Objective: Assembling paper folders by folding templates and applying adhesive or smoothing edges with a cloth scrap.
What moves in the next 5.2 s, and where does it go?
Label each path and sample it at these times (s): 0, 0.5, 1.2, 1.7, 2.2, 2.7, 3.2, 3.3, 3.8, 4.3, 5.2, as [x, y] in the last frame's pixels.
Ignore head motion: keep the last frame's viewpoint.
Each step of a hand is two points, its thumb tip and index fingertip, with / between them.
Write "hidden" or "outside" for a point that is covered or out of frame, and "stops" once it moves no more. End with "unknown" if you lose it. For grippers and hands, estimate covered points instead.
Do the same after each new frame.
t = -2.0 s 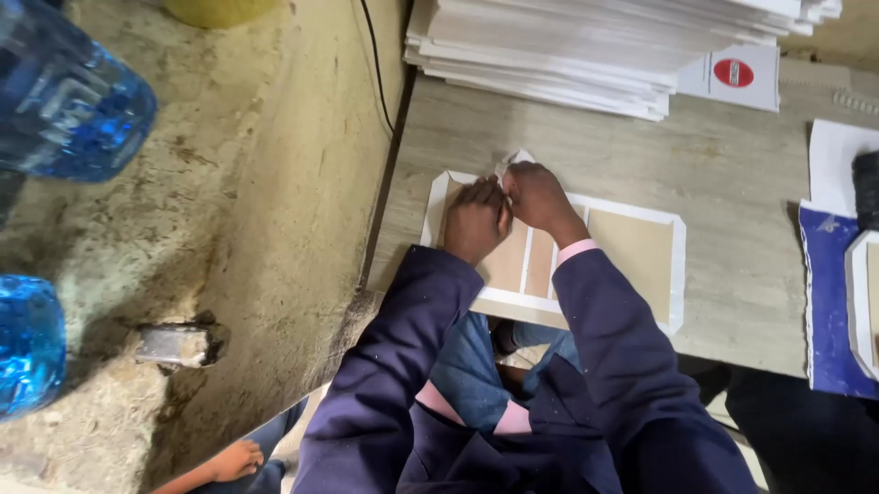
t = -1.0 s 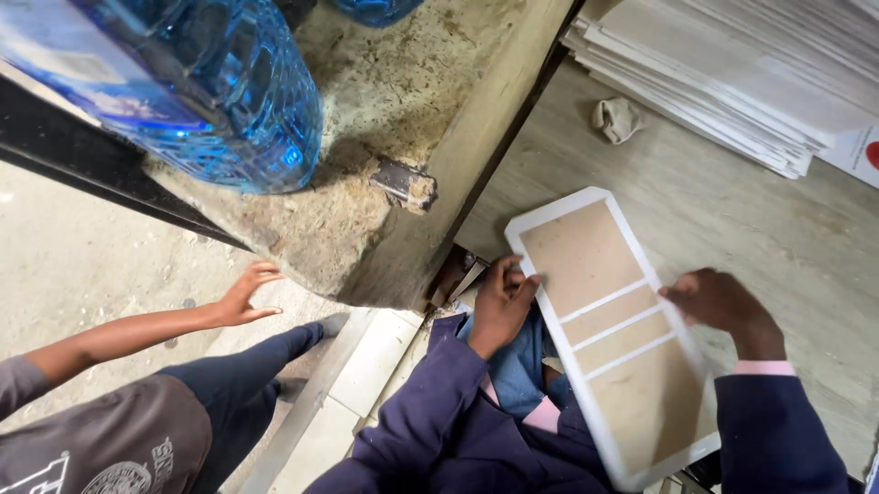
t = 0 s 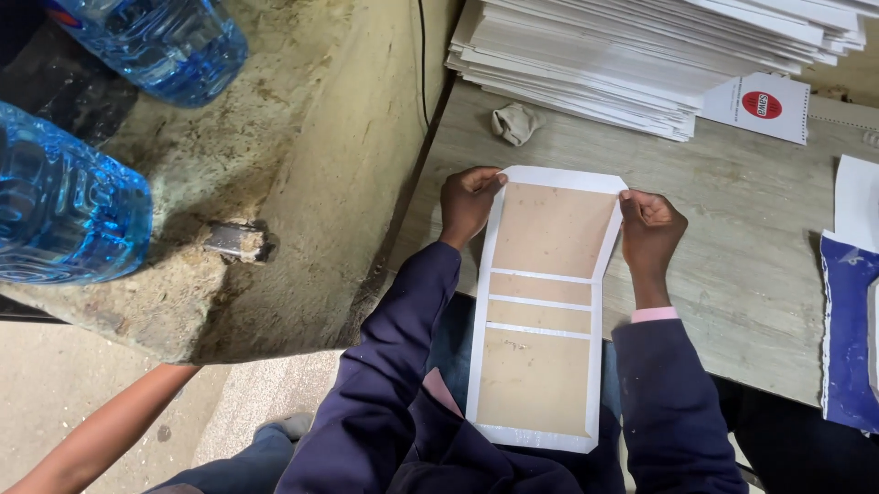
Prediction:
white-edged cardboard folder cover: [541, 305] [548, 308] [557, 311] [544, 300] [538, 306] [538, 303] [530, 299] [539, 298] [540, 304] [572, 306] [548, 301]
white cloth scrap: [515, 123] [515, 123] [515, 123] [515, 123] [515, 123] [515, 123] [500, 126] [516, 156] [677, 200] stops
left hand: [503, 179]/[502, 172] [512, 180]/[510, 173] [516, 195]/[524, 189] [522, 165]/[525, 169] [535, 198]/[538, 180] [530, 190]/[531, 183] [534, 189]/[535, 184] [530, 194]/[533, 184] [503, 190]/[513, 194] [457, 211]/[466, 212] [513, 181]/[515, 176]
right hand: [629, 192]/[630, 193] [645, 202]/[641, 206] [655, 204]/[649, 206] [567, 199]/[586, 179] [534, 204]/[538, 197] [566, 206]/[607, 192] [504, 138]/[505, 127] [524, 168]/[526, 161] [526, 283]/[494, 277] [626, 306]/[605, 317] [643, 205]/[648, 197]

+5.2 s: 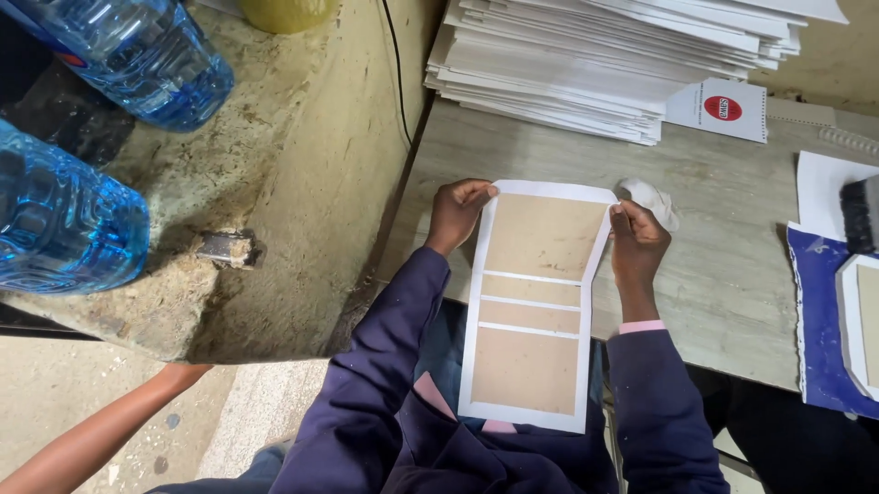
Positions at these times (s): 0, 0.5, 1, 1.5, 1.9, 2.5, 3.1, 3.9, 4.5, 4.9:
white cloth scrap: [651, 202] [651, 202] [651, 202] [651, 202] [651, 202] [651, 202] [651, 202] [648, 200] [539, 216] [478, 200]
left hand: [492, 191]/[494, 186] [489, 183]/[491, 181] [480, 186]/[483, 182] [481, 197]/[486, 190] [481, 201]/[486, 192] [482, 193]/[487, 191] [506, 216]/[508, 196] [516, 225]/[519, 207] [512, 223]/[513, 213] [533, 241]/[524, 245]
right hand: [617, 208]/[620, 201] [620, 206]/[613, 204] [614, 204]/[610, 208] [618, 207]/[618, 216] [621, 213]/[619, 218] [554, 209]/[556, 195] [507, 222]/[507, 210] [611, 217]/[622, 185] [547, 229]/[543, 225] [485, 212]/[485, 209]

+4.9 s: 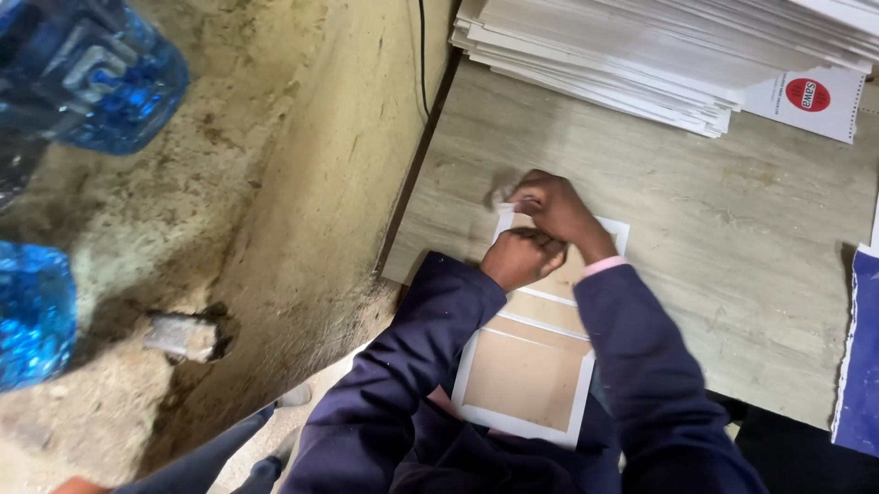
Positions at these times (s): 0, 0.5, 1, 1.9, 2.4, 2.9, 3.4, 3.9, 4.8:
white-edged cardboard folder cover: [538, 327] [551, 333] [559, 341] [590, 156] [584, 237] [581, 234] [579, 240] [580, 239] [572, 236]
white cloth scrap: [505, 199] [682, 268] [672, 287] [675, 292] [658, 290] [612, 178] [599, 201] [579, 262] [610, 190]
left hand: [562, 250]/[551, 252] [485, 314]/[467, 300] [496, 315]/[469, 316] [623, 243]/[712, 229] [566, 248]/[558, 203] [574, 248]/[552, 202] [576, 261]/[553, 212] [563, 248]/[545, 207] [532, 239]/[523, 201]
right hand: [510, 208]/[511, 204] [688, 275]/[686, 269] [670, 288]/[672, 278] [665, 286]/[668, 275] [652, 290]/[651, 281] [618, 184]/[614, 179] [598, 218]/[594, 212] [574, 285]/[571, 274] [606, 201]/[604, 202]

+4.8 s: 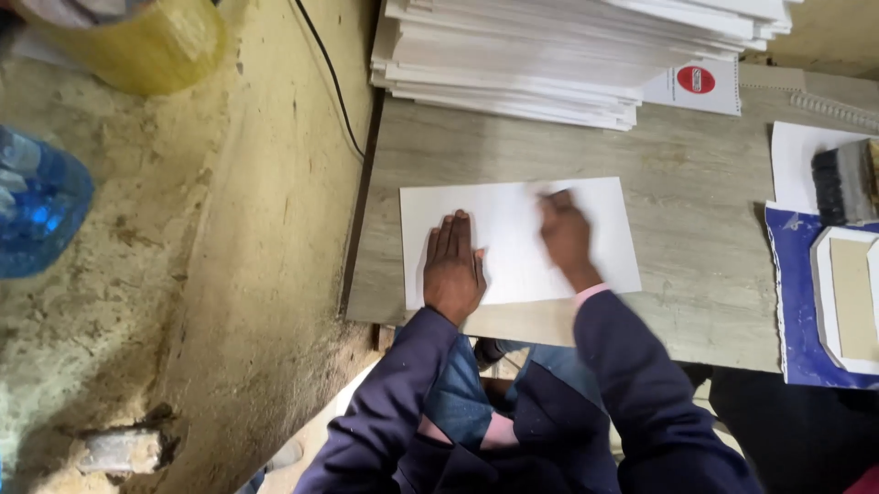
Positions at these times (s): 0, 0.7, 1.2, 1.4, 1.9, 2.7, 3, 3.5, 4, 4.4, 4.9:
white-edged cardboard folder cover: [516, 242] [535, 256] [536, 249] [532, 250] [528, 243] [513, 264] [504, 274] [505, 278] [487, 283] [496, 285] [476, 301]
white cloth scrap: [541, 192] [559, 198] [537, 194] [572, 174] [515, 246] [527, 208] [521, 221] [539, 201] [528, 173] [391, 223] [463, 282]
left hand: [480, 251]/[465, 217] [492, 253]/[471, 219] [491, 252]/[470, 218] [490, 252]/[468, 218] [488, 251]/[468, 218] [464, 247]/[464, 215] [473, 248]/[471, 221] [473, 252]/[470, 223] [487, 257]/[484, 228] [491, 264]/[486, 258] [449, 251]/[443, 227]
right hand: [542, 202]/[542, 203] [575, 201]/[574, 198] [540, 213]/[539, 214] [574, 197]/[582, 190] [519, 265]/[521, 268] [524, 228]/[525, 231] [528, 238]/[525, 240] [543, 212]/[543, 212] [533, 185]/[533, 186] [417, 230]/[411, 231] [476, 300]/[473, 300]

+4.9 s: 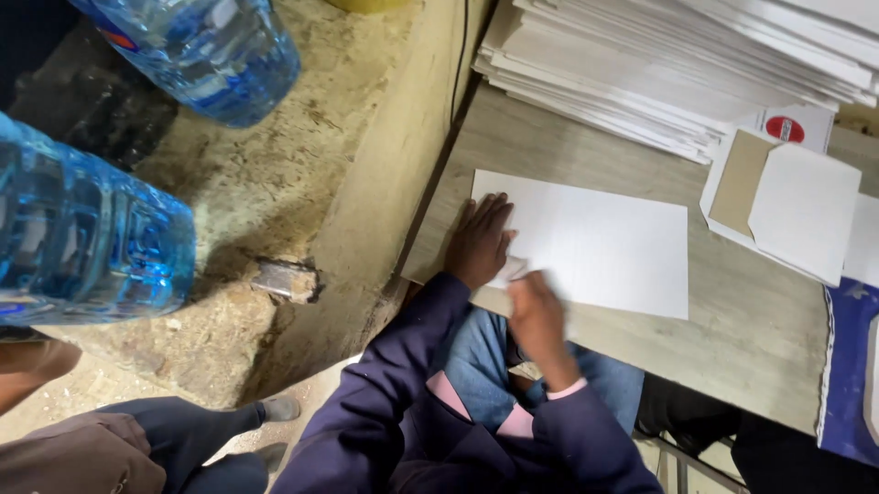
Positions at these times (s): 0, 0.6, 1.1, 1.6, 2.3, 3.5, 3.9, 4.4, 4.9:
white-edged cardboard folder cover: [577, 247] [582, 283] [730, 281] [818, 187] outside stops
white cloth scrap: [514, 270] [474, 280] [493, 204] [500, 207] [508, 208] [539, 178] stops
white-edged cardboard folder cover: [782, 203] [782, 203] [782, 203] [782, 203] [802, 206] [718, 323] [586, 372] [582, 344] [610, 343]
left hand: [514, 232]/[514, 209] [459, 280]/[465, 269] [508, 257]/[489, 221] [511, 258]/[498, 224] [516, 256]/[505, 225] [591, 346]/[568, 370] [535, 363]/[523, 339] [554, 340]/[556, 321] [565, 325]/[561, 305]
right hand: [523, 289]/[520, 289] [499, 331]/[508, 279] [751, 302]/[734, 324] unknown

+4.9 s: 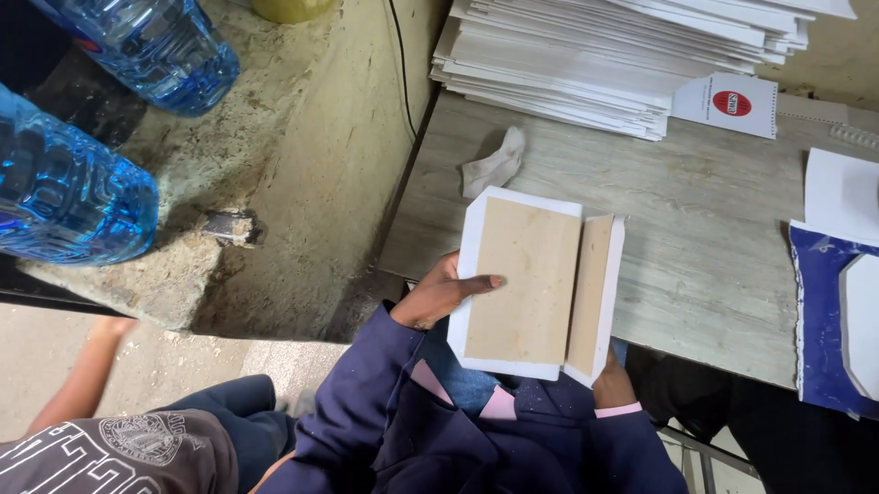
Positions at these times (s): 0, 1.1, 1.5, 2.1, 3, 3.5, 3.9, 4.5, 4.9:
white cloth scrap: [494, 165] [494, 165] [568, 145] [569, 153] stops
white-edged cardboard folder cover: [538, 288] [563, 267] [584, 241] [550, 276] [546, 260] [544, 251] [540, 250] [544, 245] [550, 251]
left hand: [506, 282]/[504, 267] [443, 205]/[433, 202] [551, 204]/[542, 182] [494, 241]/[496, 209] [475, 208]/[476, 202] [531, 233]/[531, 217] [532, 240]/[534, 225] [538, 237]/[540, 224] [531, 238]/[536, 232]
right hand: [620, 271]/[556, 268] [658, 253]/[648, 257] [649, 256]/[645, 240] [655, 274]/[649, 264] [567, 238]/[580, 222] [540, 241]/[557, 220] [540, 244]/[550, 235] [541, 245]/[551, 231] [549, 248]/[554, 232]

